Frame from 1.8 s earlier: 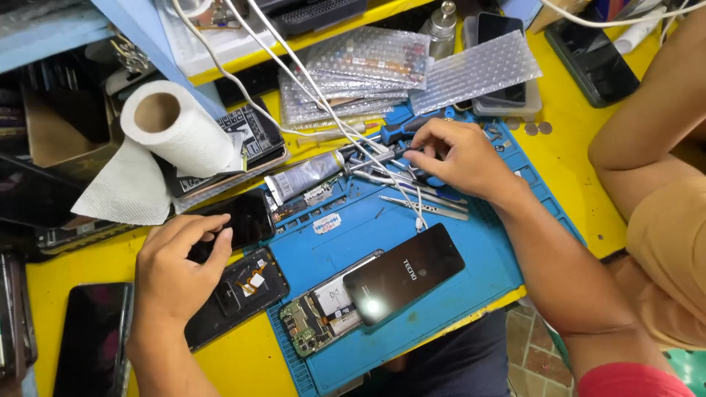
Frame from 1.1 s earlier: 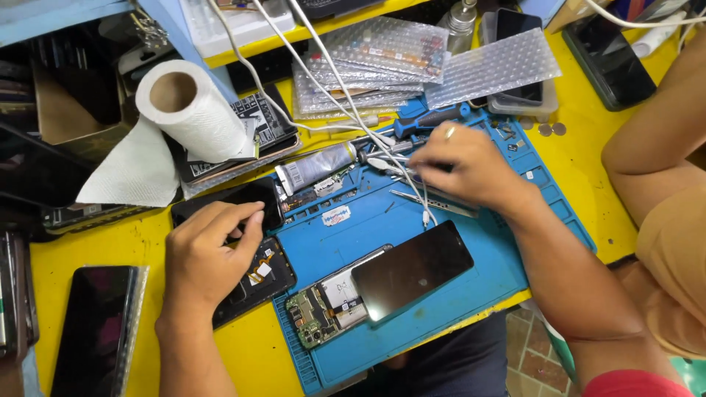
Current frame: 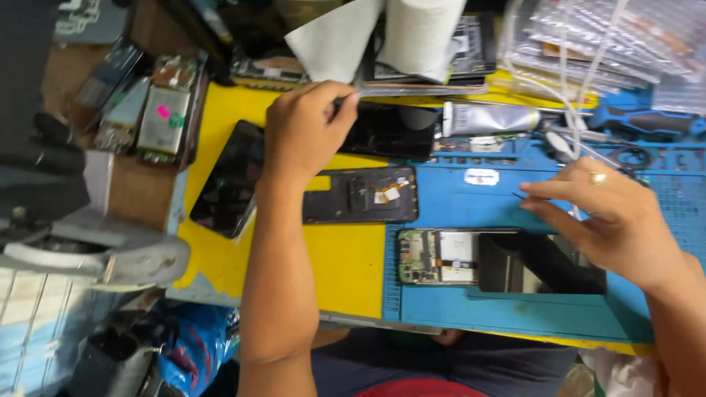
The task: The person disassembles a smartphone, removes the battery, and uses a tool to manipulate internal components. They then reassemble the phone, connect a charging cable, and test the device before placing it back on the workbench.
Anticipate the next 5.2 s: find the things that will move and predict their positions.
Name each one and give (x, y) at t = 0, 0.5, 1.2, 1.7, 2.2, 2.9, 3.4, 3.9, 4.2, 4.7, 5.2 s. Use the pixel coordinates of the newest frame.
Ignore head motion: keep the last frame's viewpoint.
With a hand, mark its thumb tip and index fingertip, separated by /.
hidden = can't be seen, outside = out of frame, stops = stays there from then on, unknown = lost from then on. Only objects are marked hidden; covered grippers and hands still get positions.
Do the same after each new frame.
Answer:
silver metal tweezers: (595, 207) (595, 207) (595, 207) (595, 207) (595, 207) (595, 207) (595, 207) (595, 207) (595, 207) (599, 210) (557, 334)
left hand: (352, 99)/(352, 97) (348, 96)/(349, 99) (424, 107)/(418, 130) (439, 114)/(437, 150) (446, 191)/(438, 191) (431, 234)/(425, 226) (430, 237)/(419, 222) (431, 238)/(416, 226) (427, 235)/(413, 222) (426, 233)/(408, 215) (413, 228)/(411, 218)
right hand: (533, 211)/(525, 189) (411, 190)/(392, 171) outside/(700, 125) outside/(651, 149) outside/(652, 161) (683, 147)/(644, 166) outside/(669, 165) (627, 190)/(634, 195) (594, 202)/(593, 198) (617, 232)/(626, 225) outside/(578, 344)

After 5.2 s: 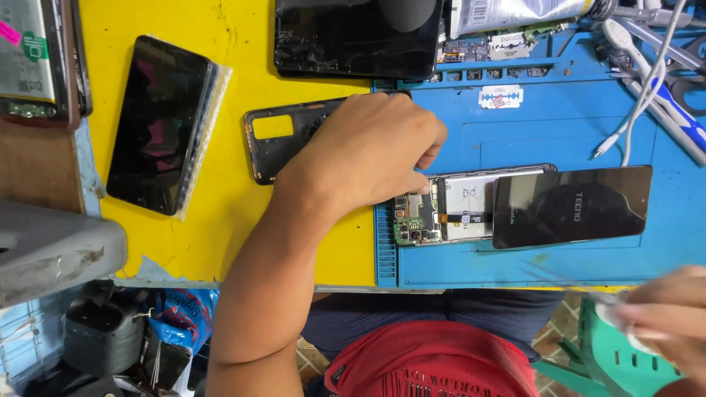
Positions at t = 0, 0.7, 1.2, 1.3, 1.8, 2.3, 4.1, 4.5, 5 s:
silver metal tweezers: (590, 294) (511, 270) (493, 260) (493, 261) (472, 263) (463, 254) (614, 87) stops
silver precision screwdriver: (662, 17) (662, 17) hidden hidden hidden hidden hidden (446, 249) (438, 248)
left hand: (413, 181)/(410, 170) (399, 160)/(390, 179) (400, 161)/(393, 173) (398, 159)/(389, 177) (389, 161)/(378, 175) (387, 161)/(389, 184) (400, 188)/(400, 185) (395, 170)/(406, 183) (392, 160)/(410, 178)
right hand: outside/(616, 306) (470, 277)/(472, 263) (456, 269)/(459, 254) (454, 267)/(458, 254) (455, 279)/(451, 262) (453, 280)/(451, 263) unknown

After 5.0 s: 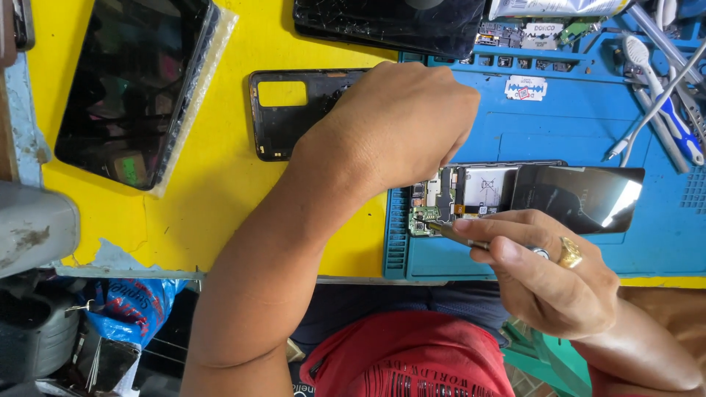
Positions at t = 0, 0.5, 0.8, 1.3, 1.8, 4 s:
silver precision screwdriver: (485, 243) (480, 251) (474, 259) (465, 252) hidden hidden
left hand: (419, 145)/(438, 166) (420, 145)/(436, 170) (417, 149)/(436, 171) (418, 148)/(434, 171) (417, 147)/(434, 171) (405, 211)/(408, 222)
right hand: (484, 248)/(499, 241) (486, 274)/(463, 266) (474, 289)/(455, 285) (484, 264)/(459, 264) (482, 277)/(474, 259) unknown

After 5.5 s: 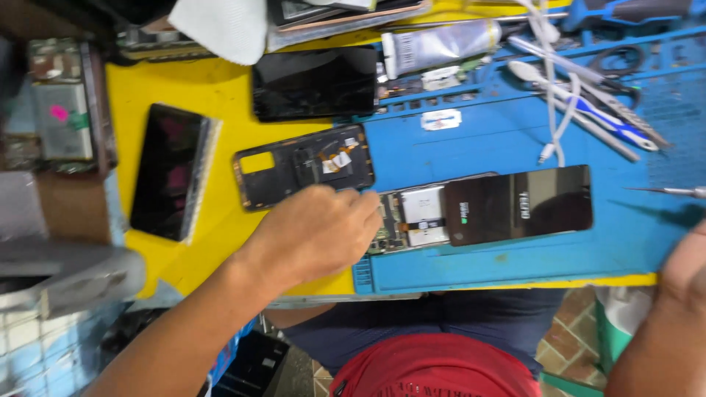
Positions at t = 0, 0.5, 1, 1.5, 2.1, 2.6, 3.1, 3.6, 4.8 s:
silver metal tweezers: (627, 112) (627, 112) (627, 112) (637, 103) (636, 246) (469, 267) (397, 267) (391, 268) (392, 278)
silver precision screwdriver: hidden hidden outside (696, 185) (635, 147) stops
left hand: (359, 221)/(354, 233) (340, 155)/(336, 165) (388, 257)/(393, 210) (391, 247)/(387, 205) (383, 258)/(375, 208) (374, 249)/(377, 204) stops

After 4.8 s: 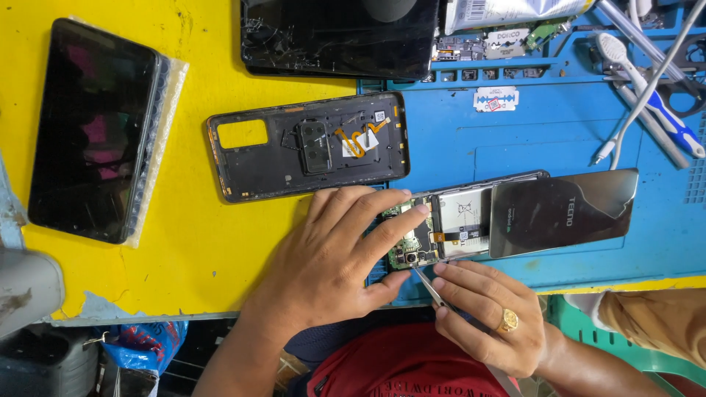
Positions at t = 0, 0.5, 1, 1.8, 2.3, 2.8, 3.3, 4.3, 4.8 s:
silver metal tweezers: (466, 328) (462, 332) (465, 330) (467, 334) (481, 333) outside outside (690, 47) outside
opened Tecno smartphone with attached screen: (507, 219) (507, 219) (507, 219) (527, 216) (525, 217) (515, 216) (503, 213) (512, 211) (512, 211)
left hand: (405, 266)/(422, 211) (416, 270)/(427, 215) (390, 268)/(434, 221) (424, 234)/(481, 192) (429, 246)/(475, 212) (410, 248)/(414, 264) (407, 270)/(410, 265) (394, 268)/(402, 280) (395, 262)/(405, 272)
right hand: (434, 311)/(441, 312) (444, 317)/(450, 314) (442, 322)/(450, 319) (447, 321)/(454, 320) (454, 315)/(461, 313) outside outside outside outside

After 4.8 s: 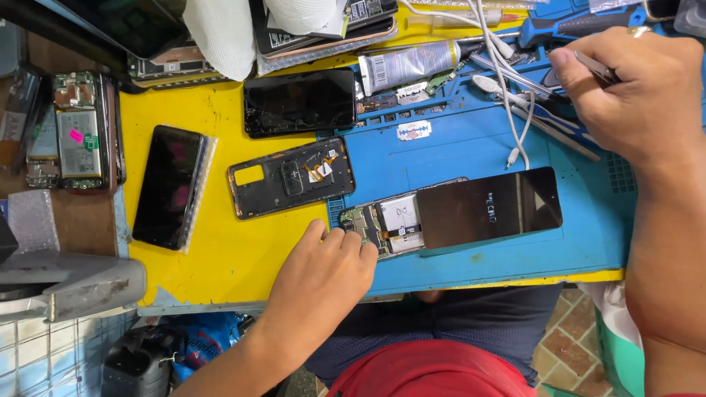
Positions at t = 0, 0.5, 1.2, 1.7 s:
left hand: (346, 255)/(353, 262) (348, 251)/(355, 251) outside (367, 97)/(359, 110)
right hand: (561, 50)/(566, 60) (565, 47)/(575, 56) (571, 49)/(576, 64) (608, 30)/(581, 25)

